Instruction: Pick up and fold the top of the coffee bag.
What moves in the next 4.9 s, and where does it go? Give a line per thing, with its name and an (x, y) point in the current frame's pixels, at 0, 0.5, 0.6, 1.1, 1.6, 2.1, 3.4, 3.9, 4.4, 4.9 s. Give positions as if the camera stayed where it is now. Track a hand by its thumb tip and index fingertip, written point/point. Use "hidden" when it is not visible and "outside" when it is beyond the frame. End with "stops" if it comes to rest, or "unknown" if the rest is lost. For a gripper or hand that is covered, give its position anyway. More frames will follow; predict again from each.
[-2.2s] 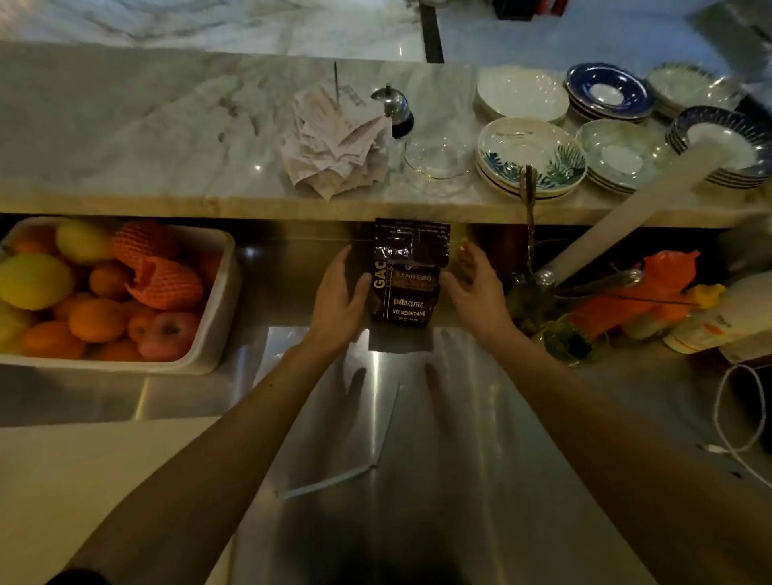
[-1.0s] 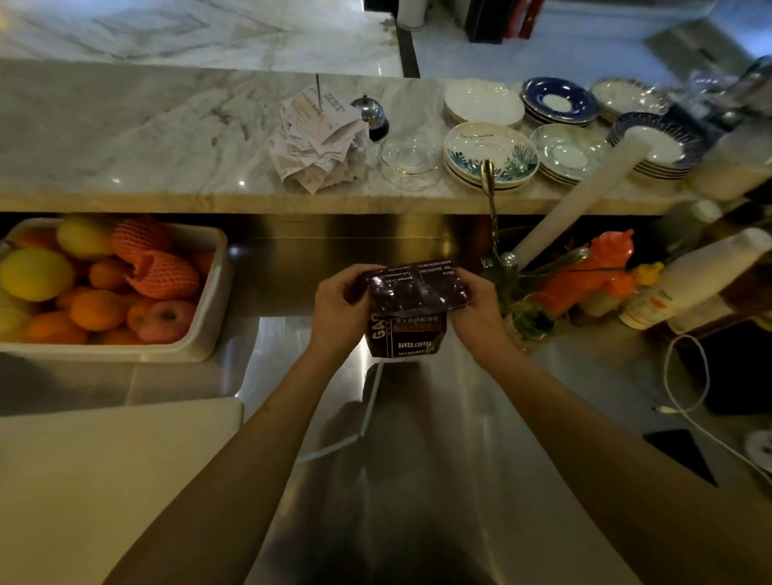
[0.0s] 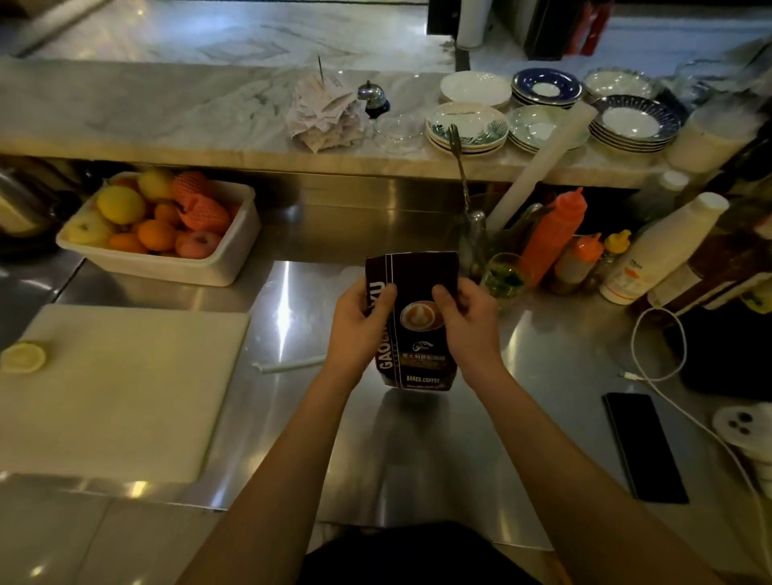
dark coffee bag: (414, 322) (405, 296) (399, 291) (368, 233) (346, 251) (349, 223) (350, 188) (319, 176) (352, 213) (355, 196)
left hand: (393, 283)/(396, 279) (376, 218)/(381, 223) (364, 209)/(378, 218) (360, 91)/(352, 120) (272, 75)/(297, 123) (288, 54)/(315, 112) (302, 65)/(341, 86) (268, 82)/(287, 52) (267, 120)/(287, 116) (329, 109)/(317, 65)
right hand: (437, 286)/(432, 283) (426, 232)/(433, 223) (414, 208)/(428, 202) (435, 101)/(417, 131) (410, 58)/(398, 113) (435, 41)/(408, 99) (457, 33)/(428, 71) (392, 104)/(381, 50) (449, 117)/(411, 91) (448, 77)/(406, 32)

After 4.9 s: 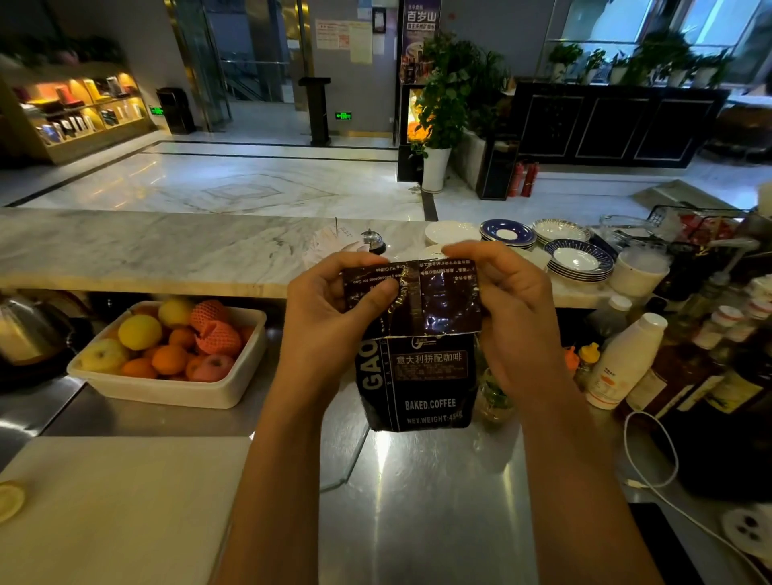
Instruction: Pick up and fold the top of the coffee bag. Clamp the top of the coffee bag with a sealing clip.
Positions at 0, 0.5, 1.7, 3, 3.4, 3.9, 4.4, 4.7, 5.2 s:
dark coffee bag: (416, 345) (411, 337) (398, 330) (406, 339) (336, 337) (238, 413) (190, 454) (175, 449) (183, 436)
light blue sealing clip: (343, 480) (343, 480) (343, 480) (343, 480) (343, 480) (343, 480) (343, 480) (200, 485) (224, 443)
left hand: (391, 286)/(385, 261) (400, 256)/(382, 255) (324, 234)/(343, 282) (351, 291)/(377, 280) (290, 309)/(305, 295) (205, 404)/(212, 394) (164, 451)/(169, 444) (156, 443)/(159, 434) (166, 426)/(171, 416)
right hand: (469, 266)/(445, 248) (434, 249)/(437, 259) (443, 247)/(427, 269) (448, 255)/(423, 259) (371, 298)/(364, 291) (287, 365)/(286, 351) (319, 487)/(334, 464) (325, 495)/(332, 488) (346, 456)/(352, 460)

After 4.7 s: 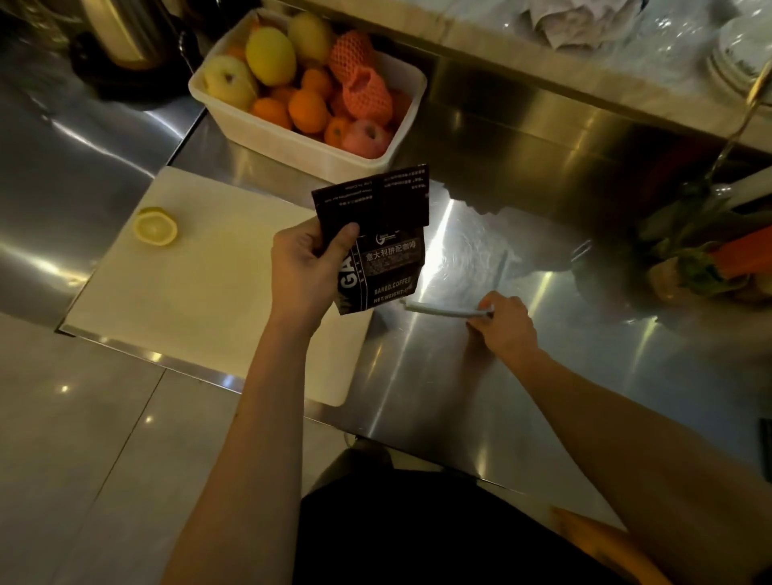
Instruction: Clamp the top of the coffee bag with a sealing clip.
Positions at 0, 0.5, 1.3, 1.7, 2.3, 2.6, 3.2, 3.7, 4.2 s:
dark coffee bag: (376, 240) (392, 227) (703, 262) outside outside outside outside outside outside
light blue sealing clip: (468, 310) (498, 264) (649, 182) (744, 147) (743, 118) (706, 162) outside outside outside
left hand: (352, 225)/(361, 216) (372, 209)/(380, 197) (693, 218)/(720, 204) outside outside outside outside outside outside
right hand: (470, 318)/(479, 315) (518, 294)/(522, 299) outside outside outside outside outside outside outside

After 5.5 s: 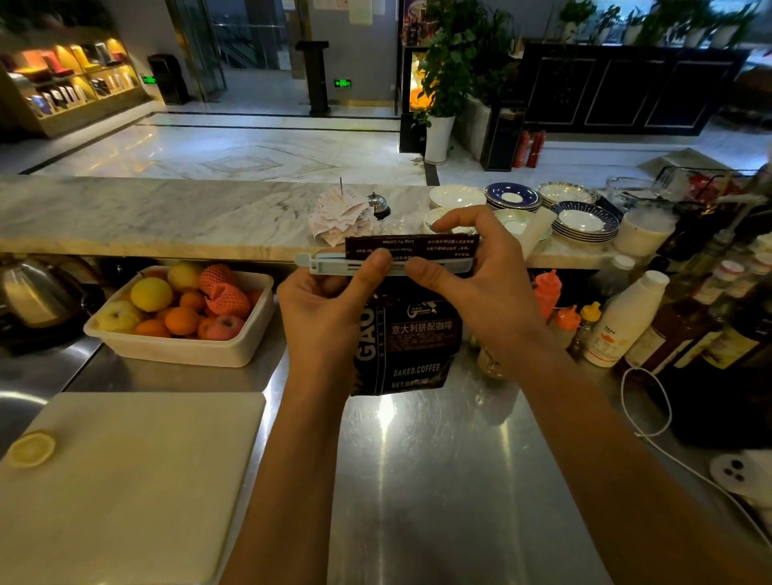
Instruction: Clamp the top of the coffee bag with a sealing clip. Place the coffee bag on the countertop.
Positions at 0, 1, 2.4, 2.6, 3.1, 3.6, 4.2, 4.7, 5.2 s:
dark coffee bag: (407, 316) (378, 282) hidden hidden hidden hidden hidden hidden hidden
light blue sealing clip: (386, 265) (365, 227) hidden hidden hidden hidden hidden hidden hidden
left hand: (381, 258)/(379, 253) (367, 325)/(350, 283) unknown
right hand: (408, 261)/(433, 230) (398, 222)/(408, 198) unknown

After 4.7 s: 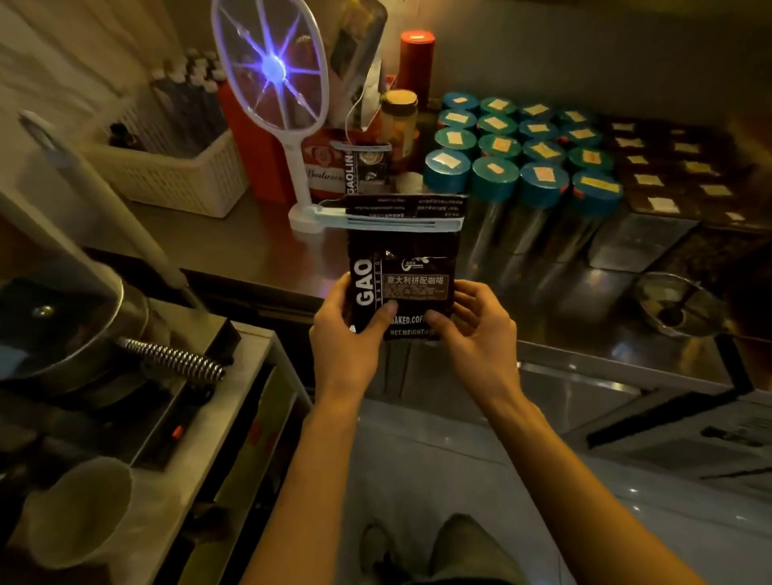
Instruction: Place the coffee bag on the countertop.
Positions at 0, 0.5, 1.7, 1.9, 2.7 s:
dark coffee bag: (403, 267) (366, 209) (365, 211) (365, 209) (365, 204)
light blue sealing clip: (384, 221) (350, 180) (360, 191) (360, 188) (360, 178)
left hand: (394, 300)/(364, 268) (358, 226)/(343, 208) (353, 217)/(345, 216) (354, 218)/(347, 216) (357, 209)/(346, 205)
right hand: (426, 312)/(443, 280) (384, 233)/(394, 214) (375, 223)/(385, 217) (375, 219)/(385, 215) (374, 213)/(385, 208)

